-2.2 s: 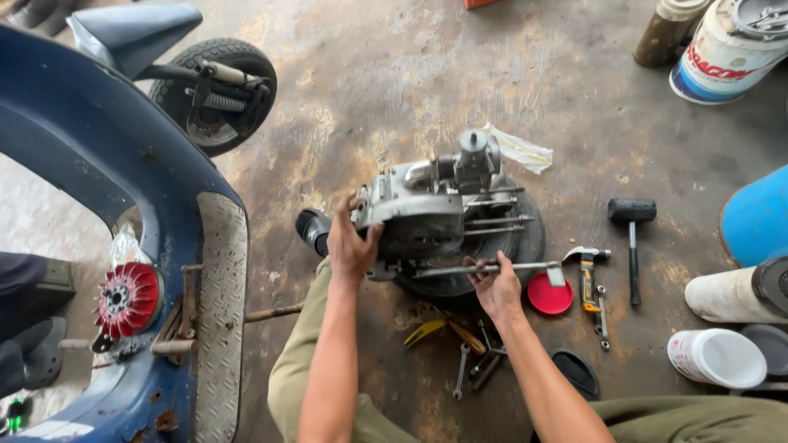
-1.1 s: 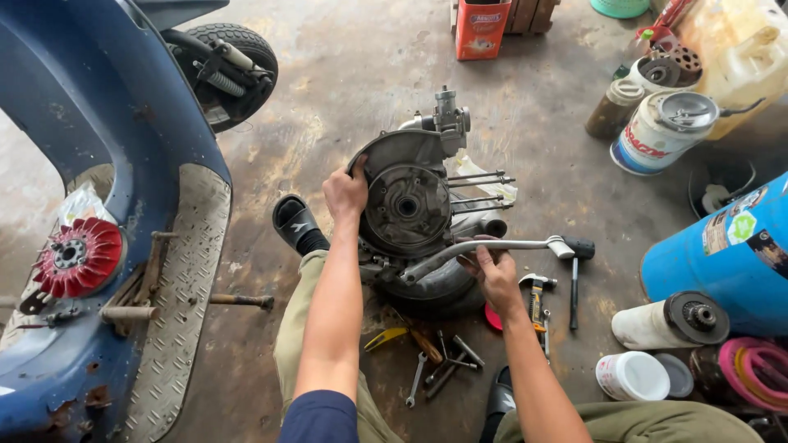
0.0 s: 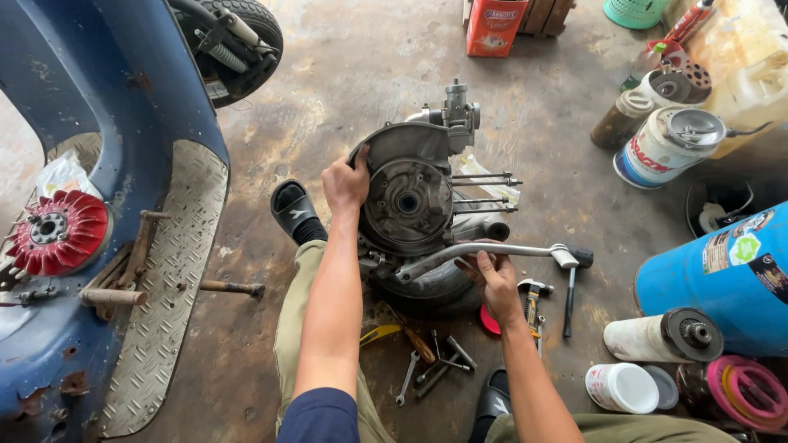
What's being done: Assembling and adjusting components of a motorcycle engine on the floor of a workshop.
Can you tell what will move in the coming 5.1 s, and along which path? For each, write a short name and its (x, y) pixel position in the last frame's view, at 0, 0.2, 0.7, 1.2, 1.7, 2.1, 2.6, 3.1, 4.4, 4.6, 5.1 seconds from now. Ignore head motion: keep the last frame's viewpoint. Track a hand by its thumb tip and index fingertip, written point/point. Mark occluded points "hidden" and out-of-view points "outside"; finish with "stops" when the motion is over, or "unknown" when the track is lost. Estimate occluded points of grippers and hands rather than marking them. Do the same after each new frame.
right hand: (484, 254)/(482, 245) (484, 255)/(484, 244) (485, 256)/(481, 247) (493, 258)/(488, 248) (538, 191)/(529, 183) (531, 188)/(522, 172) (527, 186)/(513, 168) (525, 181)/(508, 169) (530, 179)/(506, 167) (548, 176)/(519, 165) (509, 217)/(523, 192)

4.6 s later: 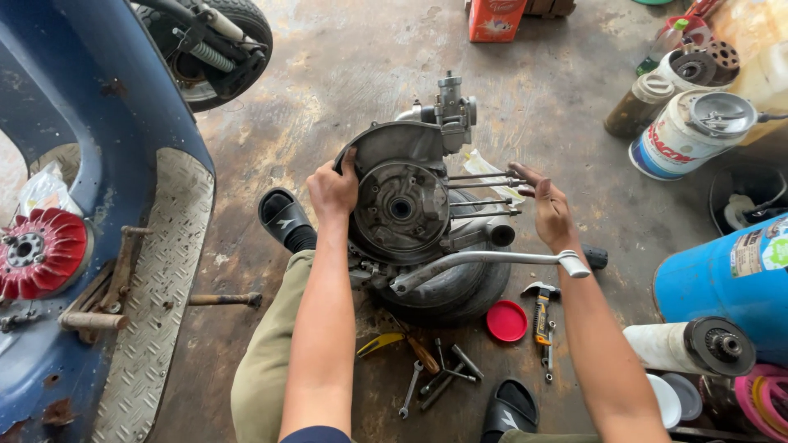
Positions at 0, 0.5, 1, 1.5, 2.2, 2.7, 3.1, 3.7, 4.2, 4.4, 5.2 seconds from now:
right hand: (546, 178)/(516, 165) (506, 220)/(522, 193) (492, 214)/(518, 200) (485, 210)/(516, 205) (482, 214)/(516, 206) (473, 214)/(498, 200) (474, 214)/(498, 210) (472, 216)/(498, 213) (473, 215)/(498, 213) (474, 217)/(502, 198) (541, 202)/(519, 192)

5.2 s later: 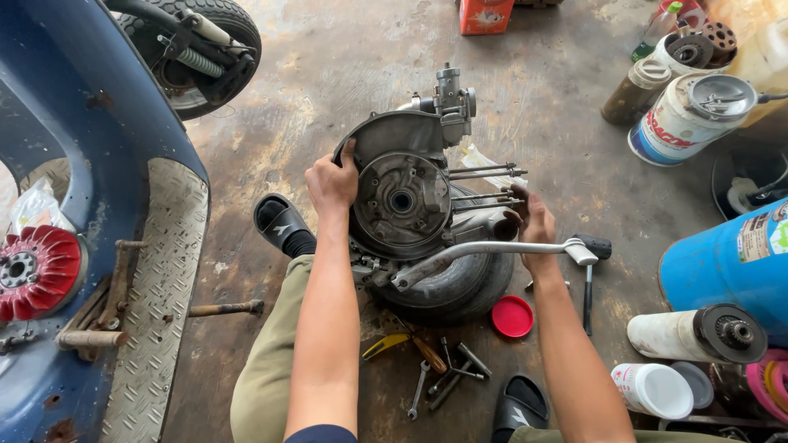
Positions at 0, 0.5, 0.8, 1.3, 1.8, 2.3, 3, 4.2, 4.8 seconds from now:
right hand: (537, 192)/(514, 183) (523, 189)/(502, 197) (512, 189)/(499, 195) (536, 196)/(502, 202) (535, 184)/(536, 151) (527, 174)/(516, 162) (522, 162)/(515, 187) (523, 164)/(521, 190) (518, 169)/(522, 194)

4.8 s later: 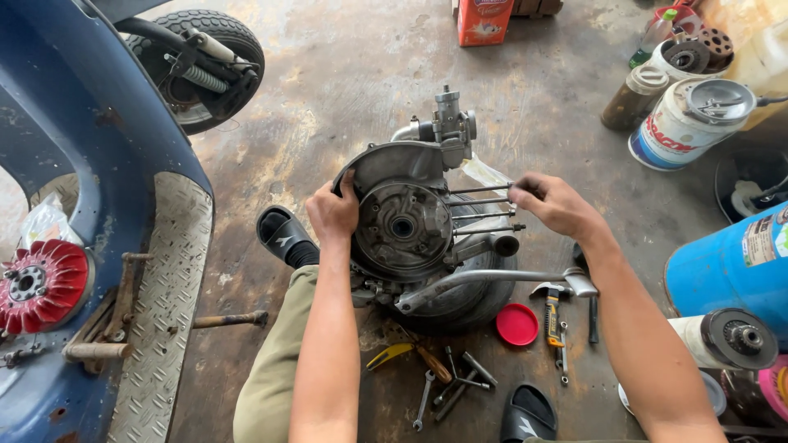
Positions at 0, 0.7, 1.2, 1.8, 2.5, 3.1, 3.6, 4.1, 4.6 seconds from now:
right hand: (516, 184)/(521, 209) (516, 179)/(520, 214) (517, 199)/(514, 197) (525, 173)/(511, 186) (537, 170)/(520, 190) (513, 197)/(513, 204) (512, 197)/(513, 200) (513, 190)/(519, 214) (515, 192)/(518, 206)

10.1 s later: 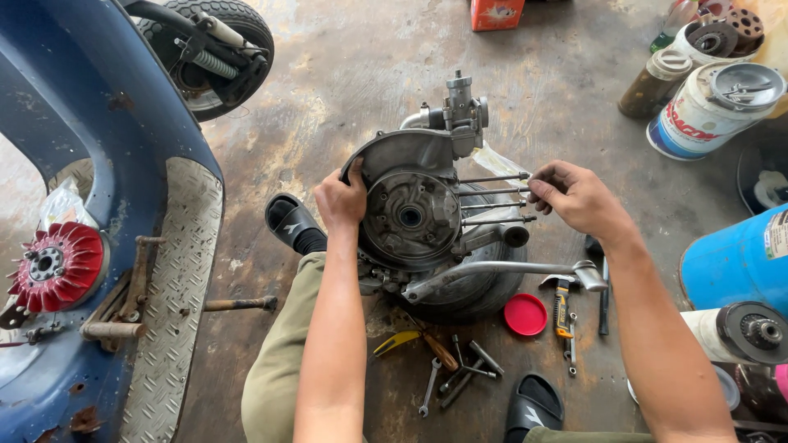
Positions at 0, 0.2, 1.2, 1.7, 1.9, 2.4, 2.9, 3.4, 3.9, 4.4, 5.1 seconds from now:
grey metal scooter engine with carburetor and kick-start lever: (416, 212) (416, 212) (416, 209) (414, 208) (414, 207) (416, 231) (419, 241) (420, 244) (427, 240) stops
left hand: (360, 156)/(353, 189) (358, 154)/(353, 189) (360, 154)/(353, 187) (360, 156)/(353, 185) (356, 156)/(352, 185) (356, 183)/(348, 208) (363, 199)/(353, 211) (435, 216)/(423, 187) (463, 219)/(448, 185) stops
right hand: (534, 184)/(530, 182) (535, 194)/(530, 188) (535, 195)/(533, 180) (530, 195)/(527, 190) (529, 195)/(530, 190) (536, 227)/(541, 221) (540, 239)/(539, 226) (535, 244)/(534, 232) (550, 233)/(539, 234) (546, 234)/(536, 244) (545, 245)/(540, 218)

